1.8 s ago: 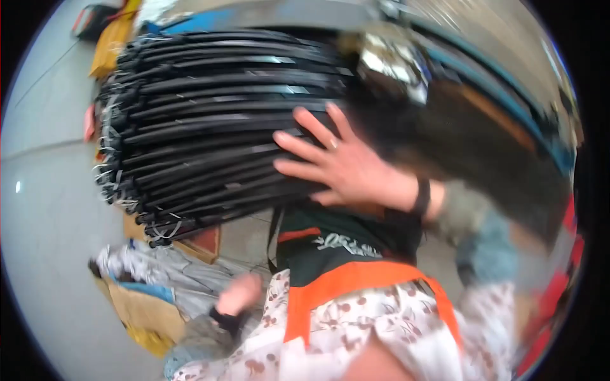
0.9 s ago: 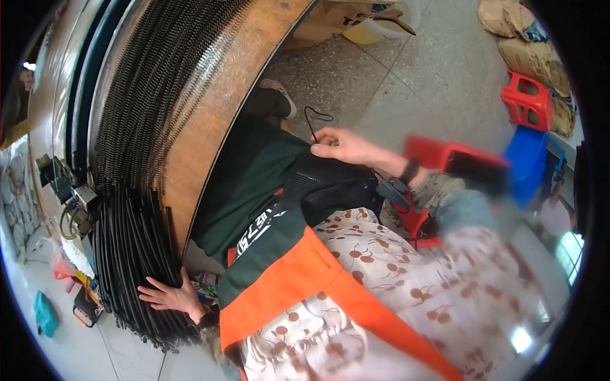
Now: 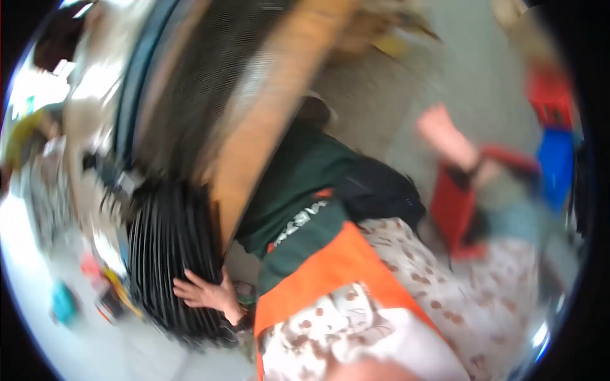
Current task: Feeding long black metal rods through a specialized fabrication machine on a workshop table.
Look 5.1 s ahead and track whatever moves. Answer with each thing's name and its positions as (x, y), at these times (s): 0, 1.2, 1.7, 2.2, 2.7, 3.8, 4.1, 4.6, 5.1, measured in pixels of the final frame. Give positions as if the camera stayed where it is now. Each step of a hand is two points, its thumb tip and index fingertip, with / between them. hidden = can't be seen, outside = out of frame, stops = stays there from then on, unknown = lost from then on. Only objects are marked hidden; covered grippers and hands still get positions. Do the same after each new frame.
black umbrella shaft rod: hidden hidden hidden hidden hidden hidden hidden (173, 288) (181, 246)
left hand: (221, 264)/(182, 269) (222, 266)/(208, 266) (175, 324)/(175, 324) (171, 328)/(176, 326) (179, 338)/(167, 338) (243, 280)/(234, 282) (241, 286)/(231, 284) (191, 250)/(176, 229) (189, 239)/(177, 216)
right hand: (419, 130)/(426, 129) (178, 223)/(168, 228) (248, 238)/(212, 247) (247, 237)/(215, 251) (249, 238)/(214, 254) (176, 232)/(172, 234) (184, 240)/(178, 245) (195, 241)/(189, 234) (264, 154)/(252, 156)

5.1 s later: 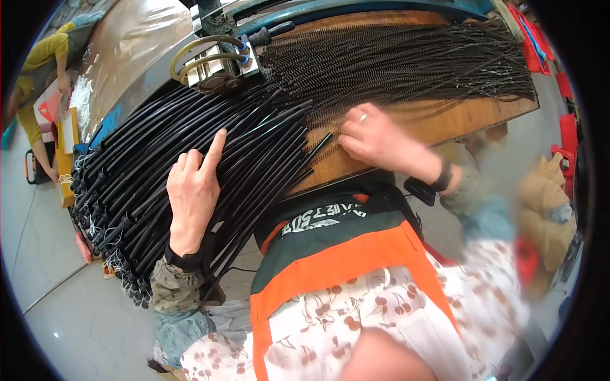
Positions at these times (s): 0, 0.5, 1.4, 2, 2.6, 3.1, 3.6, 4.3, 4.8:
black umbrella shaft rod: (195, 164) (185, 165) (181, 169) (199, 131) outside outside (308, 1) (286, 6) (243, 12)
long coil spring: hidden hidden hidden hidden (407, 25) (448, 26) (465, 44) (446, 34) (413, 31)
left hand: (206, 162)/(224, 129) (192, 167)/(202, 137) (189, 170)/(195, 140) (195, 146)/(209, 116) (260, 12)/outside (330, 7)/outside (319, 11)/(339, 0) (309, 10)/outside (262, 16)/outside
right hand: (350, 144)/(345, 138) (345, 166)/(344, 155) (300, 117)/(298, 101) (324, 95)/(317, 73) (410, 40)/(409, 18) (453, 40)/(457, 26) (480, 36)/(485, 38) (478, 40)/(483, 37) (424, 39)/(423, 25)

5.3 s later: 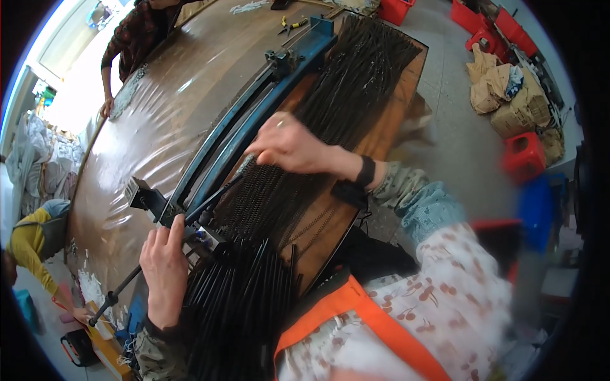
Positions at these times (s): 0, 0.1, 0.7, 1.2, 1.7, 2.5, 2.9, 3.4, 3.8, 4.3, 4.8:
black umbrella shaft rod: (164, 243) (164, 245) (94, 291) (120, 356) (120, 348) (133, 285) (134, 284) (140, 265) (140, 257) (122, 288) hidden
long coil spring: (250, 162) (253, 157) (165, 133) (85, 188) (96, 208) (221, 129) hidden hidden hidden hidden hidden
left hand: (172, 240)/(179, 213) (173, 243)/(178, 217) (96, 284)/(85, 270) (120, 347)/(110, 338) (122, 330)/(113, 323) (155, 238)/(153, 243) (157, 240)/(154, 242) (154, 241)/(152, 246) (150, 241)/(148, 241) (264, 321)/(257, 322) (291, 311)/(286, 314)
right hand: (251, 166)/(246, 155) (254, 160)/(252, 153) (260, 130)/(252, 126) (150, 229)/(149, 224) (163, 188)/(162, 187) (264, 77)/(263, 74) (247, 103)/(233, 102) (228, 191)/(214, 188) (223, 204)/(221, 194) (325, 245)/(311, 249) (276, 249)/(263, 254)

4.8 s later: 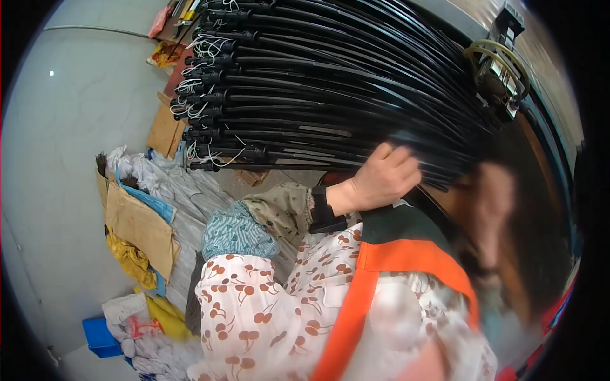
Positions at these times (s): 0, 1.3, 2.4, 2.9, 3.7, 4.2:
black umbrella shaft rod: hidden (372, 99) (540, 105) (553, 88) hidden outside
left hand: (411, 180)/(412, 176) (377, 186)/(398, 163) (515, 95)/(538, 108) (536, 93)/(547, 104) unknown
right hand: (486, 180)/(486, 166) (489, 187)/(490, 179) (530, 196)/(550, 188) (552, 175)/(566, 176) (556, 163)/(559, 155) (516, 40)/(513, 32)

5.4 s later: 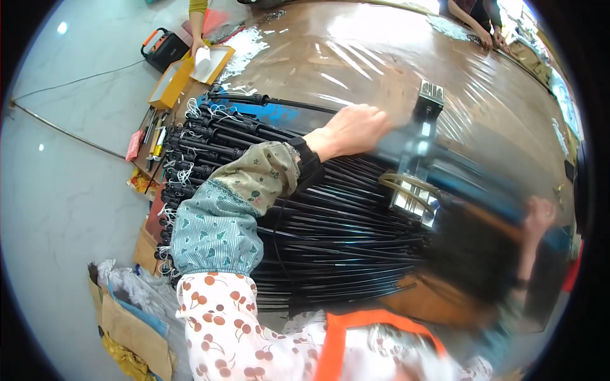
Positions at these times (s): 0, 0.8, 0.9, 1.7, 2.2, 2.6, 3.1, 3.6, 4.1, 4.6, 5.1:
black umbrella shaft rod: (324, 110) (335, 113) (337, 115) (352, 53) stops
black umbrella shaft rod: hidden hidden hidden hidden (344, 250) (372, 257) (405, 264) (500, 192) (493, 168) (429, 161) (271, 38)
long coil spring: (481, 162) (458, 157) hidden hidden hidden hidden hidden hidden hidden hidden hidden
long coil spring: hidden hidden hidden hidden hidden hidden hidden (503, 237) (514, 227) (493, 223) (458, 80)
left hand: (387, 130)/(376, 125) (387, 129)/(377, 127) (386, 129)/(375, 127) (349, 153)/(347, 148) (340, 249)/(379, 239) (360, 256)/(395, 248) (378, 259)/(407, 251) (470, 179)/(492, 180) (461, 151)/(478, 149) (401, 157)/(427, 149) (261, 45)/(270, 30)
right hand: (533, 202)/(534, 199) (473, 224)/(479, 212) (464, 217)/(470, 203) (424, 284)/(423, 278) (426, 249)/(423, 243) (430, 264)/(438, 255) (429, 278)/(444, 263) (506, 245)/(519, 237) (493, 244)/(525, 225) (492, 227)/(509, 205) (494, 208)/(498, 203)

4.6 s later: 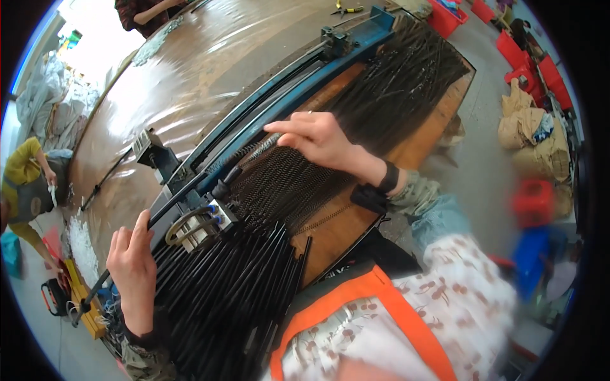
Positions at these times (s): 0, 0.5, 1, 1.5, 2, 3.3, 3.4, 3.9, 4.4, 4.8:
black umbrella shaft rod: (138, 233) (57, 283) (93, 318) (93, 311) (125, 242) (139, 224) (141, 220) (130, 222) stops
long coil spring: (259, 147) (153, 99) (69, 154) (178, 146) (253, 100) hidden hidden hidden hidden hidden
left hand: (157, 226)/(155, 202) (63, 280)/(55, 267) (95, 305)/(85, 295) (96, 295)/(88, 287) (161, 197)/(154, 202) (161, 198)/(157, 204) (156, 201)/(157, 199) (191, 260)/(187, 260) (241, 274)/(236, 267) (238, 276)/(232, 264)
right hand: (263, 149)/(251, 116) (285, 111)/(283, 104) (152, 181)/(151, 179) (202, 127)/(198, 131) (306, 57)/(303, 54) (255, 174)/(243, 169) (246, 171)/(234, 165) (322, 221)/(312, 220) (316, 221)/(302, 217) (314, 221)/(304, 214)

